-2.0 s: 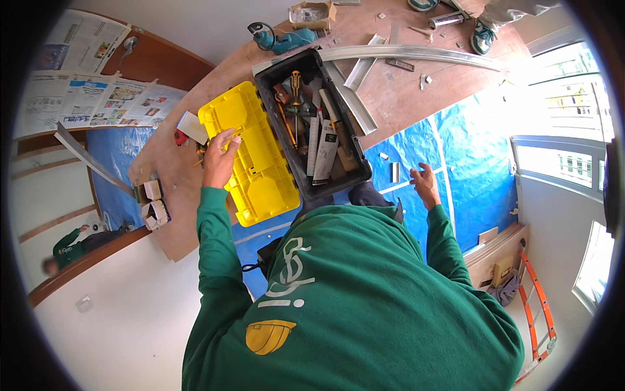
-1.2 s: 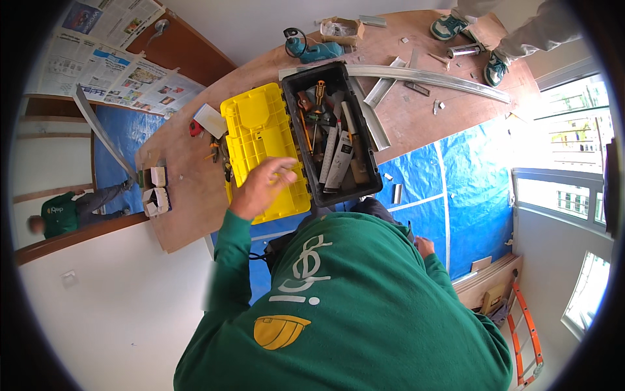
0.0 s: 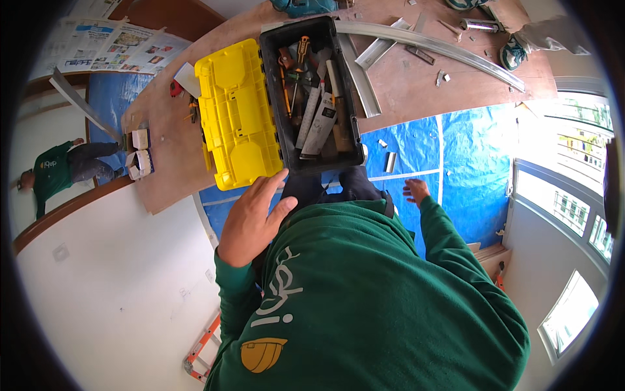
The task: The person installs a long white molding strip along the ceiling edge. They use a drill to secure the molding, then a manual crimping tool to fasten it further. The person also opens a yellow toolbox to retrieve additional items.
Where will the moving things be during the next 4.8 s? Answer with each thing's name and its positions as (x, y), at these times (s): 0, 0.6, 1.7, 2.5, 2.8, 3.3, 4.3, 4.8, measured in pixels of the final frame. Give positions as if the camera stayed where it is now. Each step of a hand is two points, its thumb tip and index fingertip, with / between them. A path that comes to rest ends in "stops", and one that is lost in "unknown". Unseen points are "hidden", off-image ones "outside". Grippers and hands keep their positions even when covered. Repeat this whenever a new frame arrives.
yellow carded tool pack with white back: (319, 125) (317, 127) (327, 112) (322, 108) (321, 113) (316, 117) (323, 120) (323, 120)
left hand: (296, 201)/(284, 173) (289, 220)/(285, 188) (240, 199)/(237, 176) (251, 203)/(250, 177) (256, 186)/(253, 157) (264, 143)/(258, 110) (236, 160)/(222, 144) (237, 159)/(224, 143)
right hand: (405, 180)/(404, 181) (315, 136)/(315, 121) (335, 117)/(342, 115) (335, 110)/(336, 111) (334, 116)/(335, 116) (333, 130)/(341, 119) (327, 151)/(333, 148) (356, 156)/(378, 149)

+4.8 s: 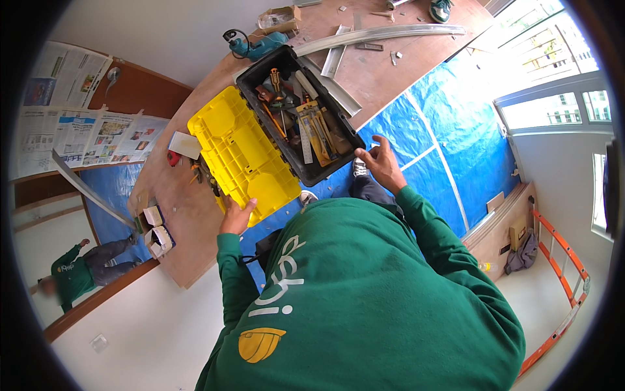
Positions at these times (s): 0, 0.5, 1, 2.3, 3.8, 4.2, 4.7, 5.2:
black toolbox with yellow lid: (276, 135) (276, 136) (276, 135) (276, 134) (274, 133) (274, 135) (255, 141) (255, 167)
left hand: (253, 200)/(236, 192) (253, 201)/(237, 188) (254, 201)/(237, 186) (254, 201)/(237, 188) (257, 201)/(238, 190) (258, 200)/(248, 186) (256, 210)/(237, 183) (301, 173)/(251, 152)
right hand: (357, 149)/(373, 138) (350, 155)/(356, 141) (352, 154)/(358, 140) (351, 155)/(358, 141) (353, 155)/(358, 143) (355, 153)/(362, 143) (368, 146)/(368, 150) (383, 195)/(388, 189)

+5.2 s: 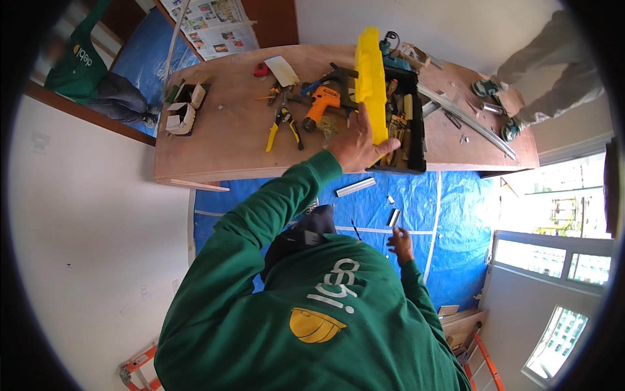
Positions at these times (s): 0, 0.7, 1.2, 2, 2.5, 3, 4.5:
black toolbox with yellow lid: (389, 109) (409, 116) (414, 145) (418, 166) stops
left hand: (394, 146)/(362, 108) (420, 164)/(427, 153) (410, 160)/(422, 152) (407, 215)/(411, 206) (370, 254)/(372, 249) (370, 277)/(368, 277) (390, 289)/(392, 283)
right hand: (394, 228)/(396, 228) (358, 297)/(349, 296) (313, 293)/(310, 288) (308, 321)/(306, 316) (280, 296)/(279, 291) (299, 321)/(295, 312) (329, 316)/(322, 304)

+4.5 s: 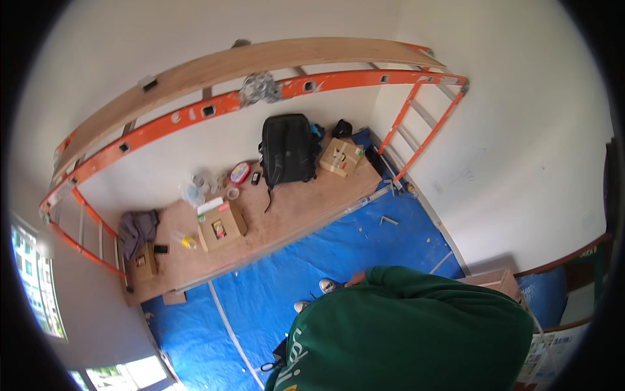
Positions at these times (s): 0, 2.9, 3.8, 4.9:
left hand: (287, 329)/(285, 332) (355, 358)/(355, 357) (344, 343)/(347, 343) (339, 272)/(337, 277)
right hand: (345, 289)/(349, 289) (467, 345)/(470, 337) (252, 179)/(248, 198) (286, 210)/(277, 205)

